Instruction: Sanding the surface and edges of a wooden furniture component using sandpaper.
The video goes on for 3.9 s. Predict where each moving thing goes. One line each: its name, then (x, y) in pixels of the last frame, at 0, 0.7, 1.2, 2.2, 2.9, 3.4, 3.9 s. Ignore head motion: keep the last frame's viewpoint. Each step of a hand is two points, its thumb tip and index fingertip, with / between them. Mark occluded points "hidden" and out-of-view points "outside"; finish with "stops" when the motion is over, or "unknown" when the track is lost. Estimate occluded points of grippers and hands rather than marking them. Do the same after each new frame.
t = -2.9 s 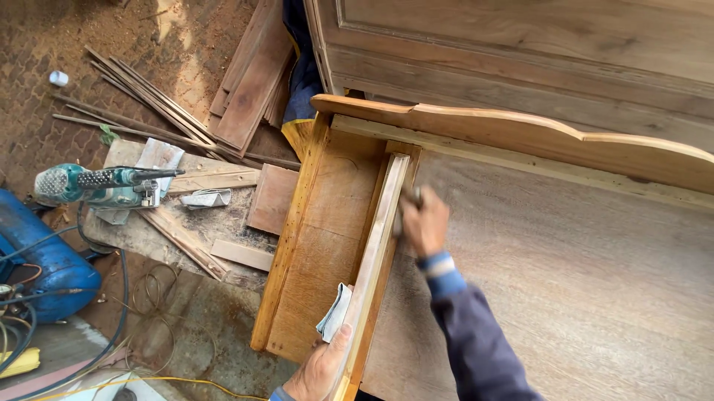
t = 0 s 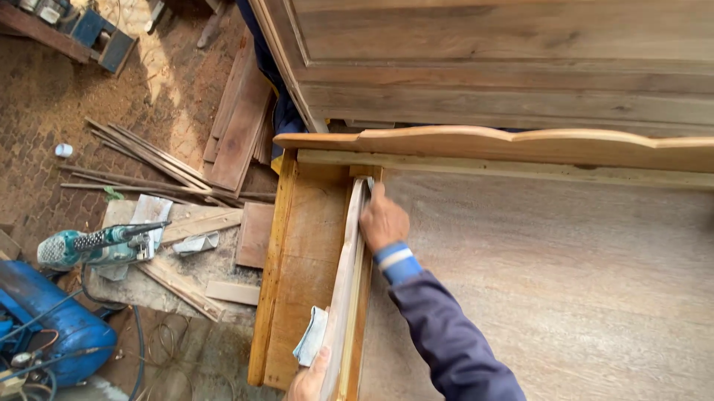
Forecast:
folded pale blue sandpaper: (311, 335) (312, 338) (309, 338) (302, 325) (293, 322) (294, 321) (300, 325)
flat gray metal scraper: (369, 187) (364, 264) (363, 264) (358, 266) (336, 373) (340, 375) (355, 325)
left hand: (324, 385)/(327, 356) (323, 349)/(332, 321) (321, 349)/(332, 324) (313, 345)/(332, 330) (305, 340)/(331, 337) (304, 343)/(327, 333) (311, 343)/(328, 332)
right hand: (374, 212)/(376, 201) (374, 257)/(370, 249) (372, 263)/(373, 250) (364, 279)/(363, 275) (341, 369)/(345, 371) (340, 373)/(349, 357) (352, 318)/(356, 299)

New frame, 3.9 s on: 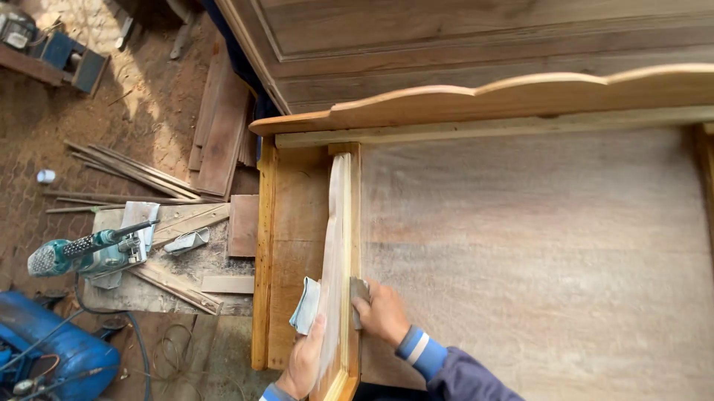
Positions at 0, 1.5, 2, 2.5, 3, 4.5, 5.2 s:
folded pale blue sandpaper: (306, 305) (308, 297) (306, 300) (311, 301) (306, 298) (299, 292) (301, 290)
flat gray metal scraper: (359, 299) (351, 214) (360, 224) (351, 166) (362, 220) (348, 311) (349, 318)
left hand: (319, 319)/(334, 310) (320, 308)/(336, 298) (319, 308)/(330, 289) (322, 311)/(329, 294) (316, 304)/(326, 284) (310, 307)/(326, 295) (311, 306)/(329, 298)
right hand: (355, 292)/(357, 275) (355, 226)/(357, 221) (361, 228)/(367, 241) (358, 196)/(355, 189) (355, 231)/(359, 238) (343, 322)/(346, 325) (345, 331)/(348, 322)

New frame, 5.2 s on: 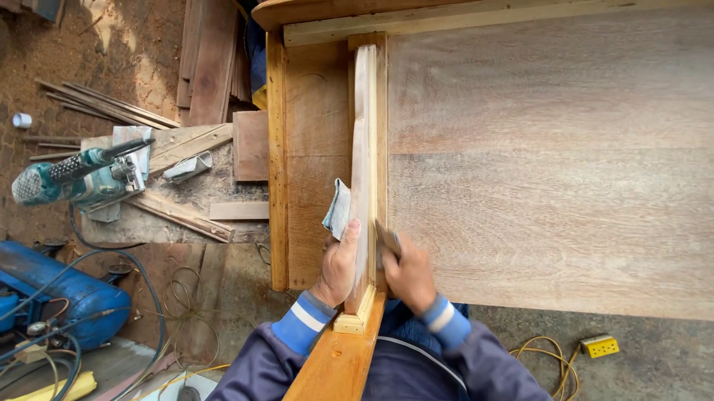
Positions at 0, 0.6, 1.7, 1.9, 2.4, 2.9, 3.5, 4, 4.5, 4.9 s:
folded pale blue sandpaper: (337, 209) (337, 207) (340, 208) (339, 205) (345, 205) (343, 209) (342, 206) (340, 212) (336, 212) (351, 214)
flat gray metal scraper: (387, 239) (385, 264) (389, 181) (387, 211) (390, 192) (387, 146) (386, 211) (386, 260) (383, 224) (392, 45)
left hand: (351, 224)/(366, 219) (352, 223)/(362, 217) (358, 221)/(368, 218) (357, 218)/(372, 221) (361, 211)/(368, 210) (357, 216)/(363, 216) (355, 215)/(359, 208) (355, 226)/(365, 218) (354, 236)/(361, 224) (366, 226)/(367, 213)
right hand: (384, 253)/(386, 244) (381, 262)/(381, 249) (386, 202)/(389, 184) (386, 213)/(386, 199) (389, 194)/(386, 166) (385, 161)/(382, 136) (382, 221)/(383, 208) (384, 257)/(386, 252) (383, 227)/(382, 219) (401, 71)/(400, 63)

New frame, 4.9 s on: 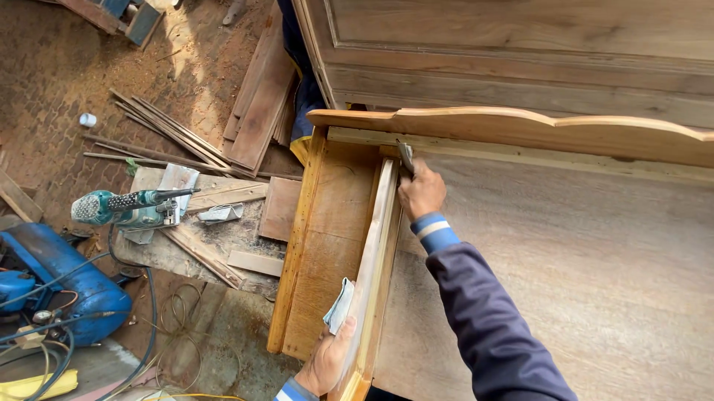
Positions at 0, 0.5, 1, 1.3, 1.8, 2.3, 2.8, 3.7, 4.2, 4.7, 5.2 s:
flat gray metal scraper: (406, 158) (393, 167) (385, 197) (363, 306) (351, 346) (356, 337) (344, 360) (343, 366) (346, 366) (357, 352) (345, 363)
left hand: (349, 323)/(356, 306) (348, 320)/(352, 301) (345, 320)/(353, 294) (343, 319)/(360, 310) (339, 321)/(357, 309) (337, 314)/(365, 327) (337, 313)/(358, 341) (339, 321)/(357, 338) stops
right hand: (410, 181)/(411, 174) (390, 178)/(390, 185) (384, 211)/(382, 222) (363, 310)/(358, 301) (353, 338)/(357, 315) (348, 350)/(357, 341) (338, 374)/(337, 341) (338, 384)/(334, 356) (339, 375)/(334, 358) (348, 371)/(345, 366) (340, 377)/(336, 376)

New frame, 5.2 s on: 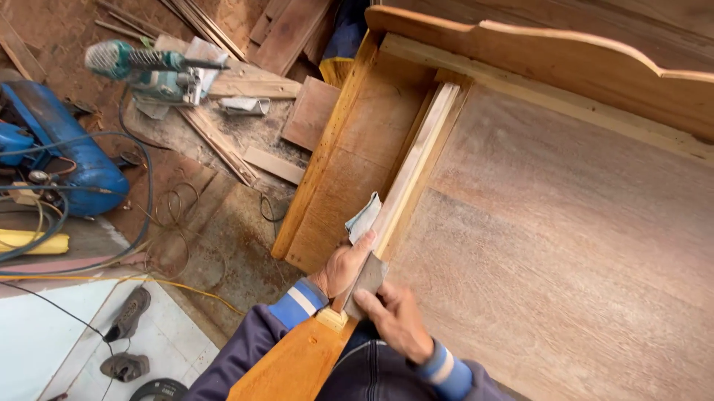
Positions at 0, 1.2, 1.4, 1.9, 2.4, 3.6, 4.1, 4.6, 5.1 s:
flat gray metal scraper: (368, 280) (375, 266) (401, 218) (369, 293) (360, 315) (410, 215) (436, 155) (400, 234) (358, 273)
left hand: (369, 237)/(383, 263) (367, 240)/(381, 252) (369, 239)/(382, 253) (373, 233)/(389, 257) (372, 240)/(388, 257) (373, 235)/(389, 242) (375, 232)/(387, 241) (375, 239)/(391, 244) (358, 226)/(373, 262)
right hand: (361, 290)/(355, 290) (370, 275)/(370, 284) (391, 229)/(392, 222) (384, 296)/(368, 276) (379, 307)/(365, 287) (413, 215)/(411, 198) (432, 158)/(433, 154) (405, 236)/(403, 218) (359, 288)/(360, 281)

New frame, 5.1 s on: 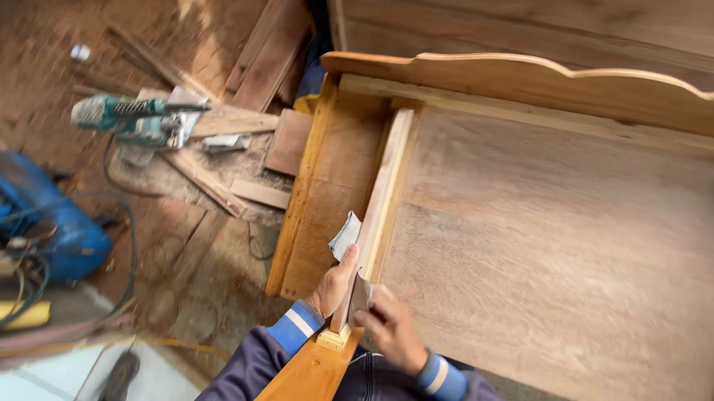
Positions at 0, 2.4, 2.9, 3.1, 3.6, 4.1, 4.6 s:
folded pale blue sandpaper: (345, 236) (397, 184) (404, 165) (435, 104) (392, 148) (386, 183) (388, 192)
flat gray metal scraper: (359, 297) hidden hidden hidden (370, 375) (385, 373) (392, 373)
left hand: (352, 248)/(369, 282) (405, 184)/(414, 151) (413, 172)/(412, 140) (437, 123)/(435, 94) (386, 158)/(403, 145) (380, 195)/(399, 179) (381, 214)/(402, 188)

